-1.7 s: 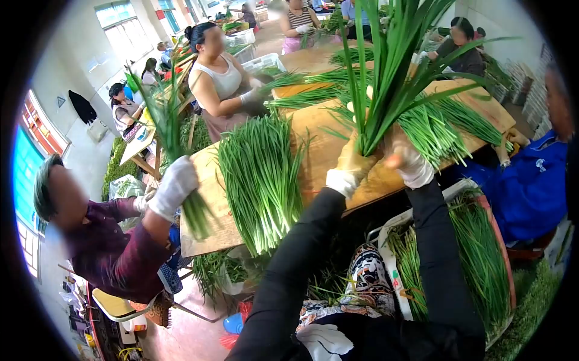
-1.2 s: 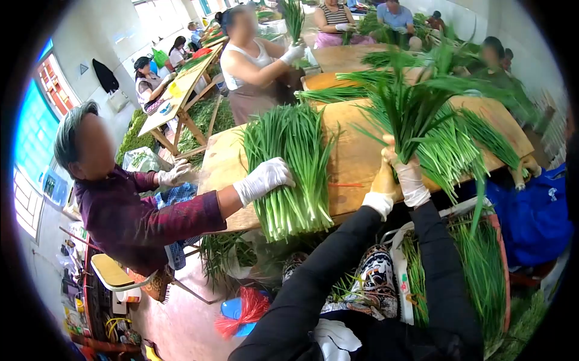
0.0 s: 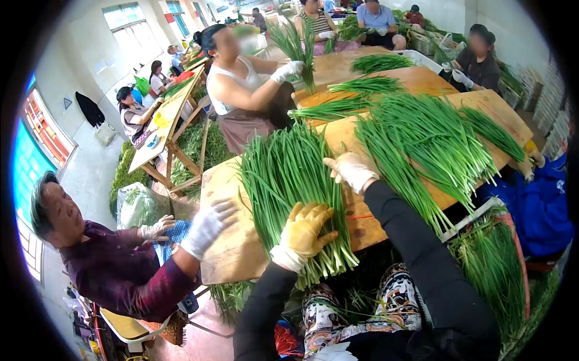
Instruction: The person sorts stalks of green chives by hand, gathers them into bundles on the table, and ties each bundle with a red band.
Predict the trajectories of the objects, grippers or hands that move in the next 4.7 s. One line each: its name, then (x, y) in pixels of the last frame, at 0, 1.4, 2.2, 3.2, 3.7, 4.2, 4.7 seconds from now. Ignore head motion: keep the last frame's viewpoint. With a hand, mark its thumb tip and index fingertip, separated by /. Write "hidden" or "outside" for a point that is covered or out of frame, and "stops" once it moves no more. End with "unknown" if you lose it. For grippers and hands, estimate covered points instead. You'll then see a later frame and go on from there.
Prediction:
large bundle of cleaned chives: (294, 199) (292, 206) (308, 201) (297, 200) stops
bunch of untrimmed chives: hidden hidden hidden (474, 289) (525, 291) hidden (331, 249)
left hand: (334, 232)/(331, 210) (327, 229)/(332, 212) (329, 230)/(338, 215) (476, 262)/(474, 258) (449, 300)/(465, 266) (505, 234)/(505, 248) (369, 338)/(387, 289)
right hand: (329, 161)/(337, 175) (389, 302)/(388, 287) (451, 272)/(473, 247) (468, 295)/(486, 262) (514, 287)/(535, 259) unknown

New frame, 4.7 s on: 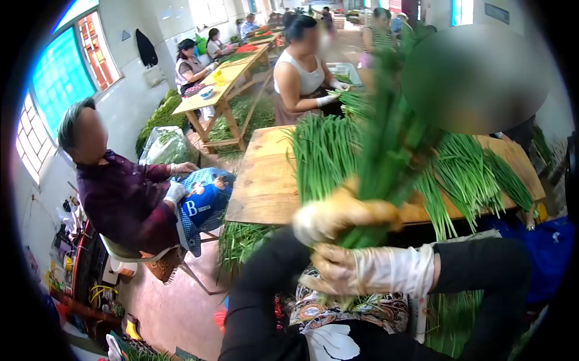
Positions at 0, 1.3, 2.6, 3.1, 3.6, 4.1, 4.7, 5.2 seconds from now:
large bundle of cleaned chives: (326, 158) (326, 158) (326, 158) (326, 158) (353, 173) (364, 182) (365, 179) (354, 167)
bunch of untrimmed chives: (385, 162) (270, 171) (272, 155) stops
red tying band: hidden (383, 199) (362, 178) (377, 177) (326, 165) (337, 186) (335, 177) (336, 171)
left hand: (406, 224)/(415, 201) (259, 181)/(250, 170) (292, 189)/(291, 189) (294, 188)/(294, 189) (322, 165)/(321, 166) (331, 188)/(333, 190) (337, 189)/(340, 186) (330, 180)/(334, 179)
right hand: (351, 283)/(321, 278) (390, 198)/(390, 188) (364, 182)/(366, 180) (371, 176)/(372, 177) (335, 171)/(331, 169) (350, 189)/(348, 188) (343, 182)/(340, 176) (347, 173)/(342, 170)

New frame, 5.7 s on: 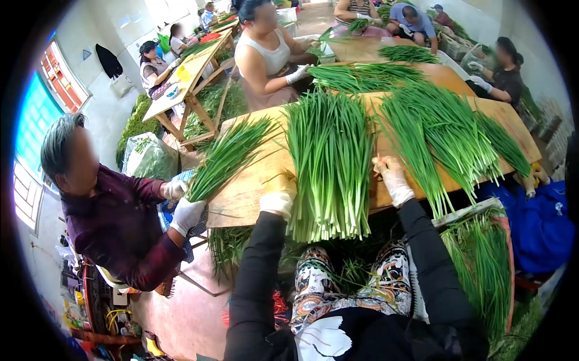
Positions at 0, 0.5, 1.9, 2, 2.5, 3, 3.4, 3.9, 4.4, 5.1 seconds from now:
red tying band: (376, 164) (387, 190) (393, 191) (392, 190) (386, 191) (385, 191) (385, 181) (371, 178) (370, 174) (380, 173)
left hand: (291, 194)/(289, 191) (292, 200)/(292, 191) (296, 179)/(292, 179) (296, 179)/(292, 180) (298, 182)/(293, 184) (297, 179)/(292, 179) (292, 180)/(289, 178) (290, 181)/(287, 182) stops
right hand: (376, 161)/(376, 158) (308, 202)/(335, 161) (336, 186)/(351, 193) (335, 194)/(350, 202) (305, 206)/(321, 206) (386, 192)/(391, 176) (389, 188)/(393, 184) (365, 182)/(369, 175) (370, 176)/(373, 172) (377, 174)/(377, 172)

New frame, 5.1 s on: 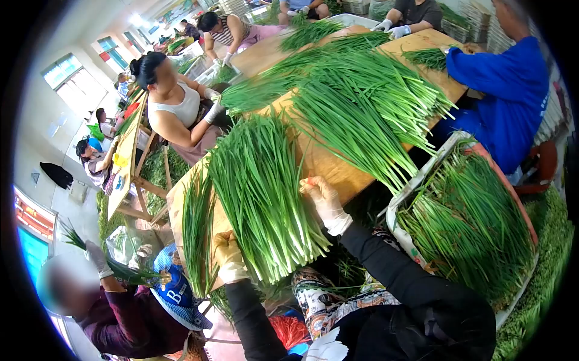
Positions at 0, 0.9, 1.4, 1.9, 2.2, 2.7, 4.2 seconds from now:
large bundle of cleaned chives: (262, 197) (254, 200) (274, 200) (276, 201) (272, 205) (284, 208) (281, 215)
red tying band: (309, 183) (267, 210) (231, 231) (250, 236) (221, 221) (254, 235) (251, 235)
left hand: (231, 233)/(230, 235) (226, 225)/(225, 228) (238, 229)/(238, 229) (237, 228)/(237, 227) (242, 226)/(235, 218) (254, 235)/(255, 234) (261, 240)/(250, 223)
right hand: (304, 188)/(304, 185) (271, 214)/(267, 214) (236, 237)/(237, 234) (247, 240)/(245, 237) (225, 228)/(223, 224) (259, 235)/(255, 231) (248, 235)/(235, 228)

